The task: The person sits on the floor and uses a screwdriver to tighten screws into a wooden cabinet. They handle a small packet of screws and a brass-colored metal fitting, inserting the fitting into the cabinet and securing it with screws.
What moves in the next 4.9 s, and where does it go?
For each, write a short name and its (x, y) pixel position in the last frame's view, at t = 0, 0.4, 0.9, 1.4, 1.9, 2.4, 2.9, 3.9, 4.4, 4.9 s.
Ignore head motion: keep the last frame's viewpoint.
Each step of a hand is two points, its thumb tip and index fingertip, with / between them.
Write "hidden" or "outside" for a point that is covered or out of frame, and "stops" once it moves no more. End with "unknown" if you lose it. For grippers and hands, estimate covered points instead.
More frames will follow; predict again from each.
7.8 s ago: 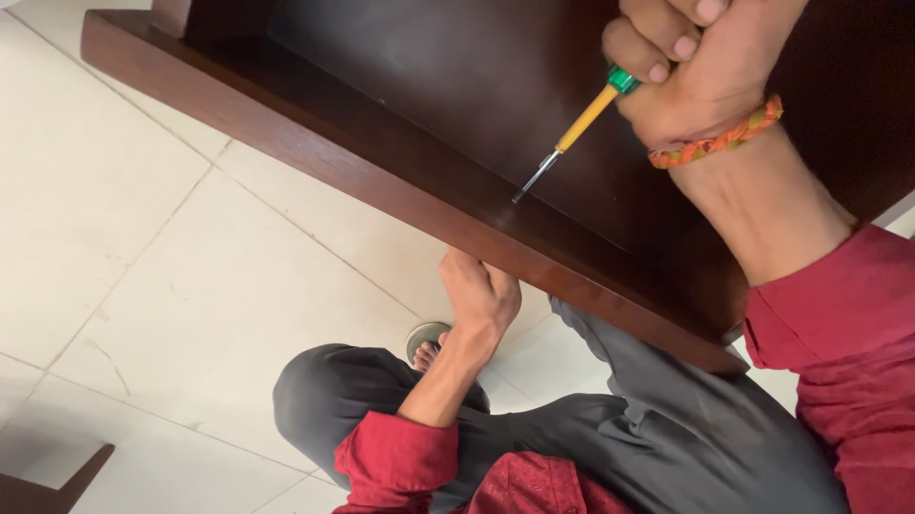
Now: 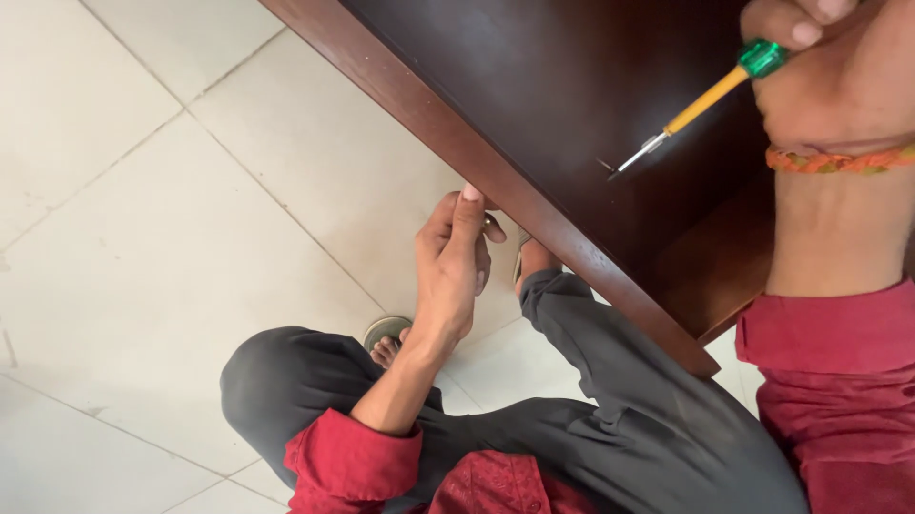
green and yellow screwdriver: hidden (683, 41) (745, 119) (533, 150) (402, 169) (427, 152) (416, 165) (212, 369) stops
small plastic packet of screws: hidden hidden hidden (232, 274) (185, 285) (181, 274) (187, 270) (169, 308) (157, 312) (161, 315)
brass knob fitting: (486, 221) (493, 224) (470, 221) (180, 234) (129, 247) (133, 238) (139, 233) (121, 277) (89, 285) (98, 283)
small dark screw: hidden (548, 83) (604, 199) (469, 214) (377, 224) hidden hidden hidden hidden hidden
left hand: (463, 191)/(497, 208) (472, 197)/(506, 200) (444, 204)/(487, 208) (117, 236)/(189, 192) (45, 249)/(120, 202) (53, 236)/(134, 199) (59, 238)/(139, 186) (32, 292)/(113, 237) (11, 310)/(96, 254) (15, 309)/(104, 248)

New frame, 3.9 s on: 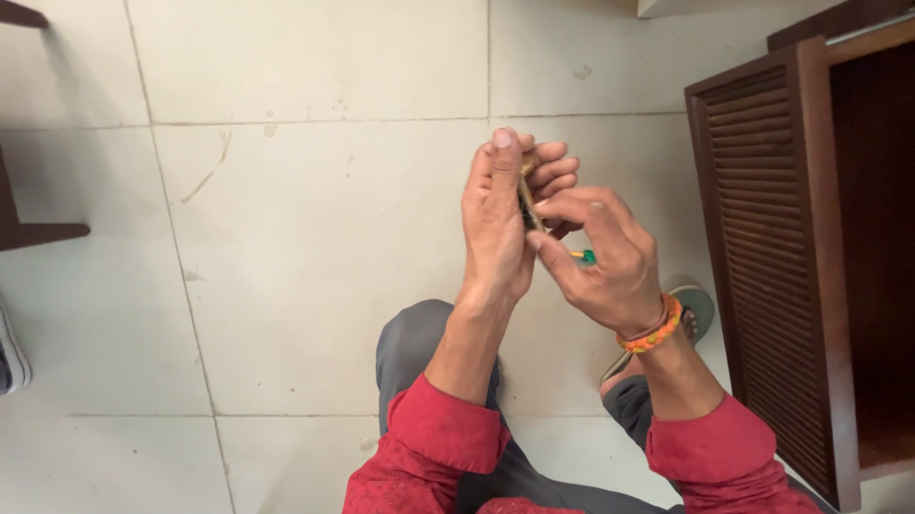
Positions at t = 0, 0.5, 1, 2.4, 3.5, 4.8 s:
left hand: (494, 138)/(528, 141) (480, 139)/(528, 144) (486, 140)/(534, 143) (496, 142)/(547, 145) stops
right hand: (535, 230)/(552, 203) (558, 217)/(562, 199) (565, 217)/(557, 200) (556, 227)/(559, 201) (565, 217)/(564, 198) (559, 233)/(560, 212)

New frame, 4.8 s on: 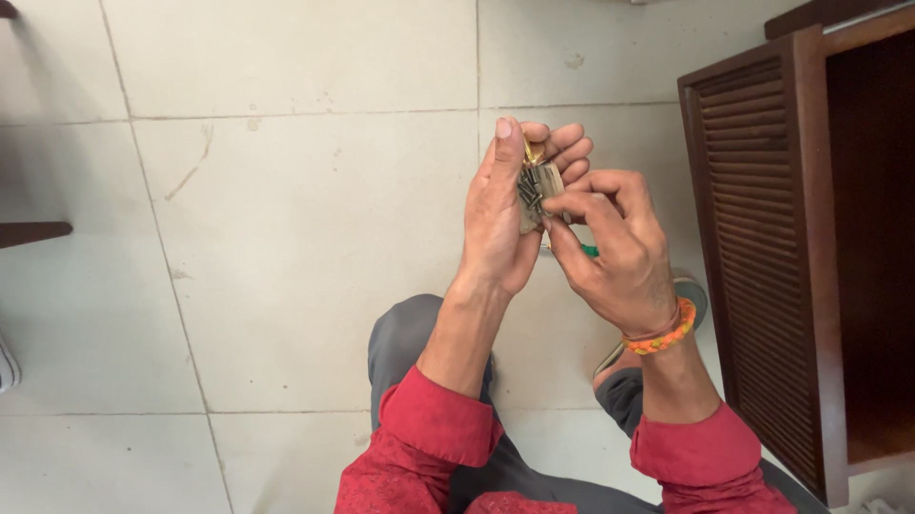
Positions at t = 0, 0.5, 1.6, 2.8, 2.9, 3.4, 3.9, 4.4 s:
brass knob fitting: (532, 151) (524, 159) hidden (533, 171) (530, 173) (524, 179) (534, 172) (543, 166)
small dark screw: hidden hidden hidden hidden hidden (572, 148) (580, 140) (591, 127)
left hand: (495, 129)/(544, 133) (491, 138)/(530, 143) (517, 145)/(531, 165) (563, 161)/(568, 159) (561, 163)/(565, 159) (558, 169)/(558, 163) (569, 166)/(567, 160) (576, 161)/(577, 154)
right hand: (553, 222)/(553, 201) (566, 226)/(580, 209) (581, 156)/(579, 128) (588, 140)/(583, 120) (586, 146)/(582, 125) (587, 152)/(594, 127) (599, 122)/(599, 105) (606, 104)/(608, 86)

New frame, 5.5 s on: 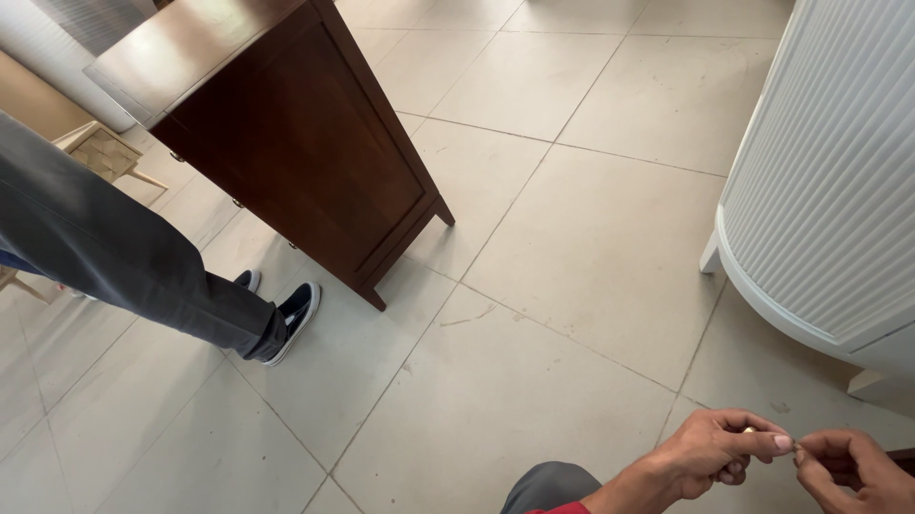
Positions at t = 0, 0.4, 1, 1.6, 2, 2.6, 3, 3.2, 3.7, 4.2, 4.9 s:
brass knob fitting: (749, 430) (748, 429) (752, 433) (744, 428) (745, 427) (758, 438) (737, 435) (755, 434) (782, 475) outside hidden
small dark screw: (795, 445) (793, 445) (799, 454) (793, 447) (789, 442) (807, 460) (775, 458) (781, 460) hidden hidden outside
left hand: (782, 440)/(779, 443) (781, 435)/(778, 441) (787, 445)/(783, 448) (775, 434)/(774, 435) (782, 437)/(776, 440) (785, 445)/(783, 446) (770, 447)/(772, 443) (786, 447)/(789, 445) (787, 448)/(808, 477) outside outside
right hand: (800, 458)/(811, 446) (809, 448)/(819, 445) (810, 451)/(823, 455) (801, 441)/(790, 455) (804, 446)/(792, 453) (824, 455)/(817, 462) (818, 464)/(811, 450) (823, 471)/(818, 450) outside outside outside

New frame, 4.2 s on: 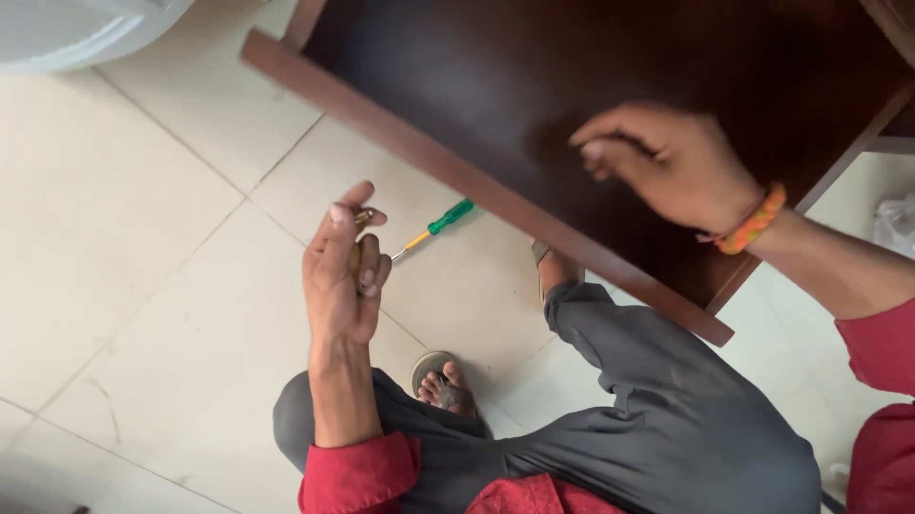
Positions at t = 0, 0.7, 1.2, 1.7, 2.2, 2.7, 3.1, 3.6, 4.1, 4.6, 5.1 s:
green and yellow screwdriver: (426, 234) (426, 234) (426, 234) (426, 234) (426, 234) (455, 225) (444, 251) (423, 298) (800, 62) (665, 46) (655, 47)
brass knob fitting: (363, 217) hidden hidden (409, 200) (357, 198) (299, 210) (301, 207) (354, 204) (402, 201) hidden hidden
small dark screw: hidden (499, 190) (516, 203) hidden hidden hidden hidden hidden hidden (518, 185) (518, 185)
left hand: (334, 208)/(369, 190) (407, 217)/(413, 217) (422, 213)/(428, 222) (386, 192)/(415, 194) (334, 205)/(370, 193) (262, 218)/(309, 195) (260, 212)/(327, 192) (300, 207)/(322, 186) (407, 204)/(409, 188) (465, 202)/(476, 227) (470, 214)/(476, 218)
right hand: (595, 145)/(582, 137) (570, 155)/(555, 145) (569, 173)/(554, 162) (571, 245)/(546, 165) (531, 292)/(515, 248) (476, 226)/(460, 218) (464, 252)/(453, 246) (466, 305)/(444, 285) (802, 75)/(809, 40) (711, 5)/outside (699, 4)/outside

